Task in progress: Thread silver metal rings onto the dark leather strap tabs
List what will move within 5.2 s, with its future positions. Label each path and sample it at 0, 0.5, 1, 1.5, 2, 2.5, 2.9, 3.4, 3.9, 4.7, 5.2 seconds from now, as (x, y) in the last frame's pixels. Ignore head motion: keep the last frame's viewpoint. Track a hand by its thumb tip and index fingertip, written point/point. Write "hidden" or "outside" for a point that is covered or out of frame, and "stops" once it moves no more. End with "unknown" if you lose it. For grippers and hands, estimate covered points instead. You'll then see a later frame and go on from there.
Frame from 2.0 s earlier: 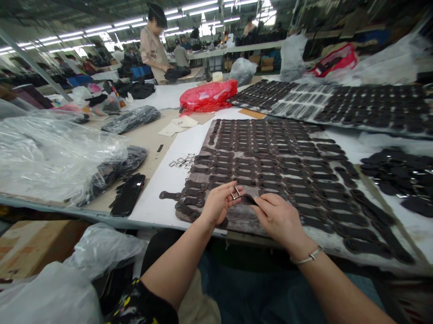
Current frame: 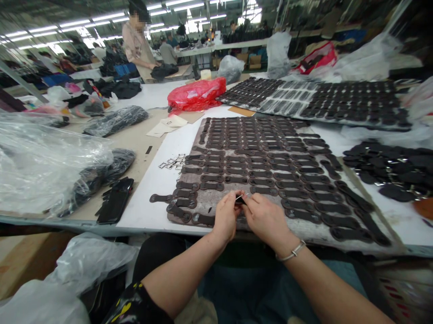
dark leather strap tab: (239, 201) (239, 197) (247, 201) (247, 208) (248, 201) (252, 197) (255, 199) (249, 195) stops
silver metal ring: (239, 198) (244, 201) (251, 203) (250, 209) (244, 207) (247, 208) (249, 208) stops
left hand: (235, 192)/(242, 192) (245, 199)/(248, 197) (246, 208)/(250, 196) (249, 207)/(248, 202) (250, 204)/(240, 200) (252, 207)/(243, 198) (257, 208)/(257, 201) (252, 204)/(251, 198) (253, 203)/(250, 199) (249, 198)/(245, 187) (251, 200)/(247, 188)
right hand: (246, 205)/(243, 200) (246, 202)/(245, 205) (251, 207)/(251, 185) (252, 211)/(248, 185) (240, 222)/(254, 177) (249, 205)/(261, 174) (254, 200)/(262, 172) (253, 198)/(250, 188) (253, 197)/(249, 190) (254, 194)/(251, 188) (255, 195)/(252, 192)

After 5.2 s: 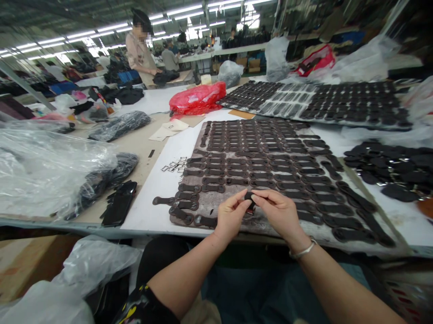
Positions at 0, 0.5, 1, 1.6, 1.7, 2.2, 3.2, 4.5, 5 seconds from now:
dark leather strap tab: (249, 197) (248, 198) (253, 204) (251, 202) (251, 207) (255, 211) (247, 255) (258, 277) (268, 260)
left hand: (251, 202)/(247, 190) (249, 201)/(250, 203) (255, 206)/(254, 209) (254, 209)/(249, 219) (254, 210)/(249, 221) (261, 222)/(260, 225) (252, 268)/(255, 271) (258, 283)/(258, 289) (261, 267)/(263, 258)
right hand: (255, 197)/(251, 193) (253, 200)/(251, 191) (256, 198)/(253, 203) (252, 202)/(248, 200) (251, 203)/(250, 208) (257, 209)/(254, 209) (250, 257)/(242, 248) (265, 274)/(254, 273) (272, 266)/(281, 274)

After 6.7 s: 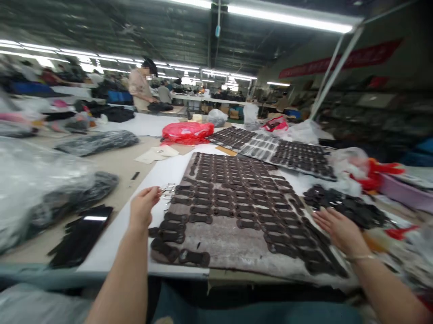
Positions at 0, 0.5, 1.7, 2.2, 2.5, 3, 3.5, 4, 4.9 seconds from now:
dark leather strap tab: (200, 219) (200, 219) (209, 222) (235, 221) (236, 224) (232, 229) (235, 234) (234, 237) (232, 229)
silver metal ring: hidden hidden (145, 186) (211, 205) (218, 215) (211, 222) hidden hidden (222, 226)
left hand: (160, 187)/(161, 189) (158, 198)/(159, 197) (145, 189)/(143, 187) (210, 207)/(209, 204) (215, 216)/(214, 212) (211, 210)/(212, 216) (231, 228)/(235, 224) (233, 230)/(234, 227) (219, 216)/(224, 214)
right hand: (321, 208)/(322, 208) (233, 226)/(231, 221) (215, 223)/(212, 225) (237, 220)/(234, 217) (236, 221)/(232, 219) (232, 227)/(231, 229) (233, 227)/(230, 236) (233, 232)/(233, 241) (235, 233)/(231, 230)

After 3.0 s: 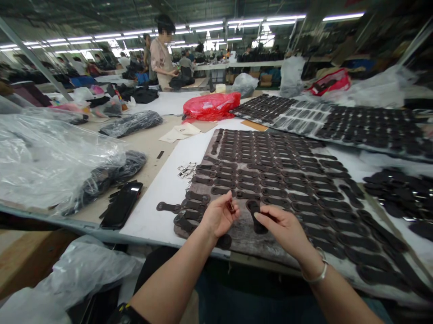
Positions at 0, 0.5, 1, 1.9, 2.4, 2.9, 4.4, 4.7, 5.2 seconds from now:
dark leather strap tab: (257, 217) (278, 224) (292, 230) (273, 217) (267, 220) (274, 211) (303, 213) (320, 219) (292, 209)
silver metal ring: (232, 206) hidden hidden (244, 211) (251, 213) (259, 216) hidden hidden (262, 224)
left hand: (232, 193)/(233, 199) (256, 217)/(262, 211) (258, 219)/(259, 215) (241, 200)/(248, 199) (258, 216)/(249, 197) (252, 217)/(257, 204) (264, 225)/(262, 211) (267, 225)/(266, 221) (261, 218)/(262, 215)
right hand: (257, 215)/(255, 216) (259, 216)/(254, 224) (258, 222)/(257, 230) (260, 221)/(255, 217) (257, 223)/(253, 227) (258, 221)/(262, 199) (266, 222)/(284, 187) (272, 218)/(287, 187) (266, 214)/(263, 203)

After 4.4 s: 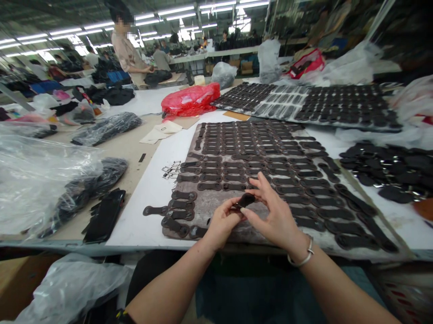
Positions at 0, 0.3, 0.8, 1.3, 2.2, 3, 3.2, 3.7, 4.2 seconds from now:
left hand: (247, 213)/(245, 200) (249, 213)/(249, 209) (244, 208)/(245, 204) (245, 208)/(245, 206) (246, 208)/(244, 204) (240, 204)/(240, 197) (249, 211)/(249, 212) (247, 211)/(246, 215) (248, 213)/(245, 221)
right hand: (248, 210)/(261, 174) (253, 205)/(263, 174) (248, 203)/(245, 192) (248, 201)/(243, 195) (248, 201)/(245, 197) (247, 203)/(245, 199) (249, 201)/(247, 198) (247, 205)/(245, 193) (250, 203)/(244, 201)

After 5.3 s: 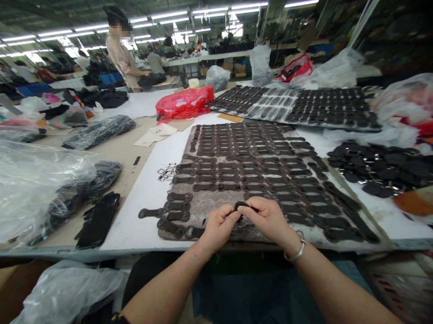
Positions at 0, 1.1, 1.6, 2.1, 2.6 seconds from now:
dark leather strap tab: (242, 206) (247, 206) (242, 202) (244, 210) (273, 197)
left hand: (240, 212)/(239, 222) (241, 211)/(242, 220) (238, 209)/(241, 216) (239, 214)/(239, 217) (239, 213)/(240, 202)
right hand: (241, 206)/(254, 219) (239, 209)/(248, 216) (243, 207)/(246, 214) (243, 207)/(241, 205) (283, 189)/(281, 194)

